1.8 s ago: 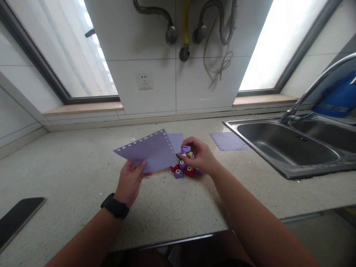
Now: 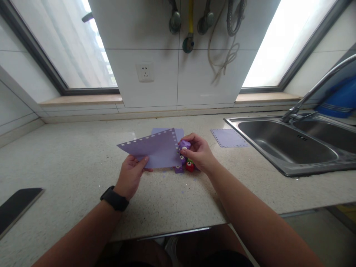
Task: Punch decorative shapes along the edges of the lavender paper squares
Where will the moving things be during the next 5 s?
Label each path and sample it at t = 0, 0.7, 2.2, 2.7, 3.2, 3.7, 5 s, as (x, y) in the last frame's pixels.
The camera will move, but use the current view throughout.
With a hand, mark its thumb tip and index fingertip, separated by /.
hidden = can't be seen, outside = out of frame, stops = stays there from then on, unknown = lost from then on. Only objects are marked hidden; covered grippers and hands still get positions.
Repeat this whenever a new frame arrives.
purple craft punch: (185, 145) (184, 146) (176, 154) (176, 154) (177, 155) (179, 156) (180, 158)
right hand: (179, 152)/(184, 142) (179, 153)/(184, 142) (172, 160)/(174, 150) (172, 161)/(174, 152) (172, 161)/(174, 153) (173, 165)/(179, 154) (174, 165)/(181, 155)

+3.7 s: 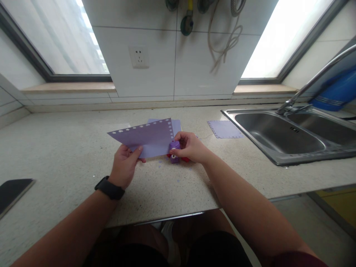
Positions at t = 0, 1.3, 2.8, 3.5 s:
lavender paper square with punched edges: (146, 138) (147, 139) (146, 134) (143, 131)
purple craft punch: (175, 146) (176, 147) (179, 139) (182, 135)
right hand: (169, 155)/(175, 145) (169, 155)/(177, 145) (175, 143)/(176, 139) (185, 127)/(188, 139)

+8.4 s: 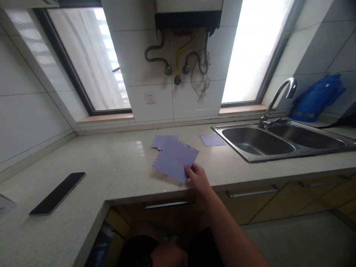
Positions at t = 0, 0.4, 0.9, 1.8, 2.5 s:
lavender paper square with punched edges: (176, 159) (167, 165) (156, 151) (147, 153) (142, 151)
left hand: outside (161, 188)/(165, 182) (152, 157)/(151, 162) (146, 161)/(145, 162) (143, 158)/(142, 158)
right hand: (184, 166)/(186, 171) (178, 171)/(178, 173) (187, 159)/(186, 158) (180, 164)/(181, 158) (171, 166)/(173, 150)

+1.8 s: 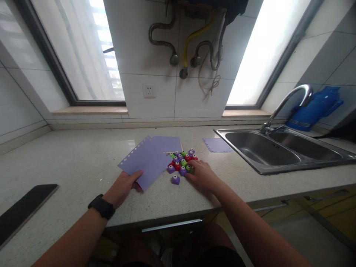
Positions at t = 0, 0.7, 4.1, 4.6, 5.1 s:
lavender paper square with punched edges: (145, 161) (139, 158) stops
green craft punch: (189, 168) (186, 170) (174, 179) stops
left hand: (145, 171)/(143, 172) (140, 168)/(138, 167) stops
right hand: (185, 174)/(186, 167) (176, 178)/(176, 156) unknown

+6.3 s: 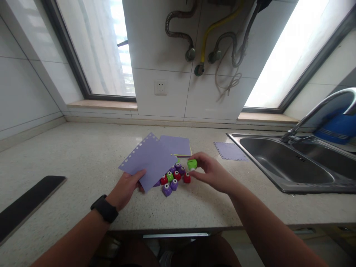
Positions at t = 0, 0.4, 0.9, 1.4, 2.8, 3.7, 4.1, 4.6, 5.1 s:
lavender paper square with punched edges: (149, 161) (149, 163) (151, 165) (151, 165) (153, 166) (153, 167) stops
green craft punch: (192, 164) (183, 151) (181, 157) (181, 158) (181, 160) (181, 159) (180, 161) (179, 163) (178, 163)
left hand: (147, 170)/(146, 169) (148, 171)/(145, 176) (151, 174)/(143, 182) (151, 173)/(146, 175) (151, 173)/(150, 170) stops
right hand: (190, 173)/(188, 162) (183, 154)/(183, 149) (182, 158)/(179, 157) (182, 158)/(180, 158) (180, 161)/(174, 158) (181, 161)/(179, 157) (179, 163)/(176, 158) (177, 162)/(175, 165) (178, 162)/(175, 164)

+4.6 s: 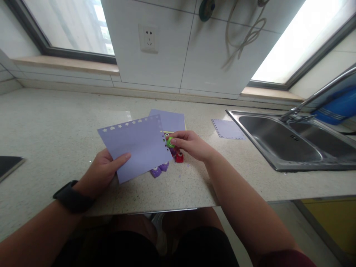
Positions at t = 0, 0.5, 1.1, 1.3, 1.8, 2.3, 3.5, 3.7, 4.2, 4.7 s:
lavender paper square with punched edges: (136, 147) (136, 147) (135, 147) (133, 144) (132, 140) (133, 139) (137, 143) (139, 143) (135, 140) (135, 140)
left hand: (133, 153)/(134, 146) (129, 147)/(133, 147) (133, 154)/(134, 144) (133, 153)/(132, 148) (132, 150)/(131, 149) (132, 148)/(131, 149) (133, 150)/(131, 152) (133, 150)/(132, 152) (128, 147)/(131, 149) (128, 147)/(134, 145)
right hand: (169, 141)/(167, 144) (169, 140)/(167, 143) (168, 142)/(168, 141) (167, 147)/(168, 142) (167, 151)/(168, 141) (169, 151)/(166, 140) (168, 143)/(164, 140) (168, 141)/(164, 140) (167, 147)/(166, 141) (165, 152)/(167, 141)

